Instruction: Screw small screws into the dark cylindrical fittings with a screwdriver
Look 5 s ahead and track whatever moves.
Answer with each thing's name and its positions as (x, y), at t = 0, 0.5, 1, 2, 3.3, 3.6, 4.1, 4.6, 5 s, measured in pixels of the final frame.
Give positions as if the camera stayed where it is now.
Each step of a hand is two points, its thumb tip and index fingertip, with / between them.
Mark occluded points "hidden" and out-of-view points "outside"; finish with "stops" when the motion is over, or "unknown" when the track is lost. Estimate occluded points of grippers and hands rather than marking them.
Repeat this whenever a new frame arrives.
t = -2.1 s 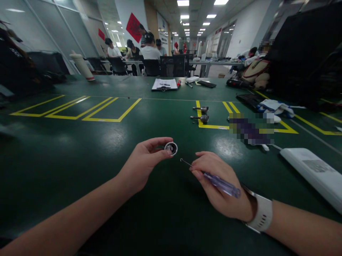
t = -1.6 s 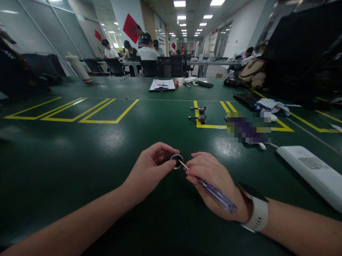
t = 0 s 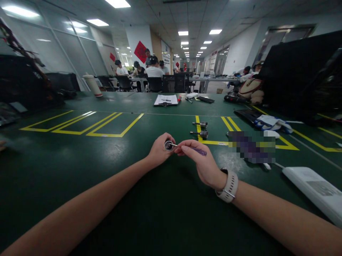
purple-handled screwdriver: (191, 149) (190, 157) (188, 153) (191, 154) (191, 156) (191, 155) (191, 157) (189, 158) (190, 159)
left hand: (179, 147)/(173, 144) (178, 149)/(172, 149) (178, 149)/(172, 150) (178, 151)/(173, 152) (179, 151)/(174, 152) stops
right hand: (181, 148)/(179, 147) (180, 155)/(175, 158) (184, 152)/(178, 153) (185, 150)/(178, 153) (184, 152)/(176, 153) (183, 152)/(176, 156) (184, 153)/(177, 156) (187, 151)/(179, 157) (182, 155)/(176, 162)

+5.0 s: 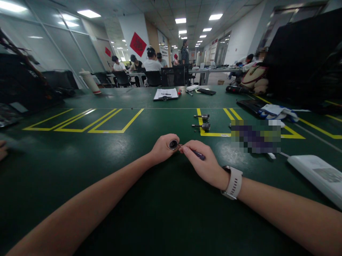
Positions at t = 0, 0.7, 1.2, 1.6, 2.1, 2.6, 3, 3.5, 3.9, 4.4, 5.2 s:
right hand: (184, 148)/(179, 155) (185, 150)/(181, 157) (192, 141)/(186, 147) (189, 145)/(184, 152) (193, 142)/(188, 148) (192, 142)/(188, 149) (193, 140)/(187, 146) (187, 146)/(181, 151) (189, 145)/(183, 150) (190, 142)/(186, 147) (192, 141)/(186, 146)

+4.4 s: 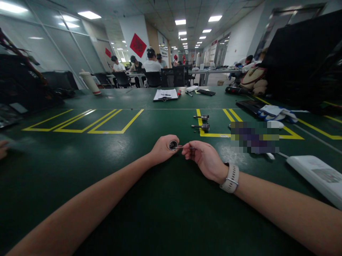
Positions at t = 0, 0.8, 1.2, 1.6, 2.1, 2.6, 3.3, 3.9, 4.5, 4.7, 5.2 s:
purple-handled screwdriver: (191, 148) (191, 147) (194, 151) (190, 150) (190, 147) (191, 146) (193, 151) (198, 147) stops
right hand: (190, 143)/(185, 148) (192, 142)/(185, 147) (185, 148)/(181, 155) (190, 143)/(184, 148) (189, 141)/(185, 147) (193, 141)/(188, 146) (185, 150)/(179, 155) (190, 147)/(186, 149) (188, 143)/(185, 140) stops

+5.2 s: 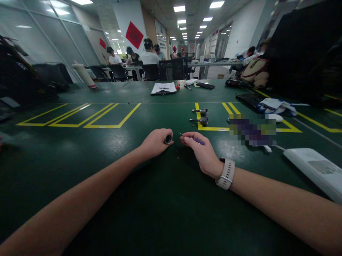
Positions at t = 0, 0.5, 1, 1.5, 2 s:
dark cylindrical fitting with silver rim: (168, 139) (156, 124) (146, 132) (156, 139) (163, 148)
purple-handled screwdriver: (193, 139) (177, 156) (182, 195) (188, 183) (205, 163)
left hand: (172, 142)/(170, 142) (168, 127)/(159, 127) (159, 130)/(157, 129) (153, 144)/(158, 130) (160, 150)/(167, 138)
right hand: (184, 138)/(182, 136) (178, 162)/(167, 159) (181, 201)/(165, 201) (187, 189)/(172, 188) (197, 159)/(196, 173)

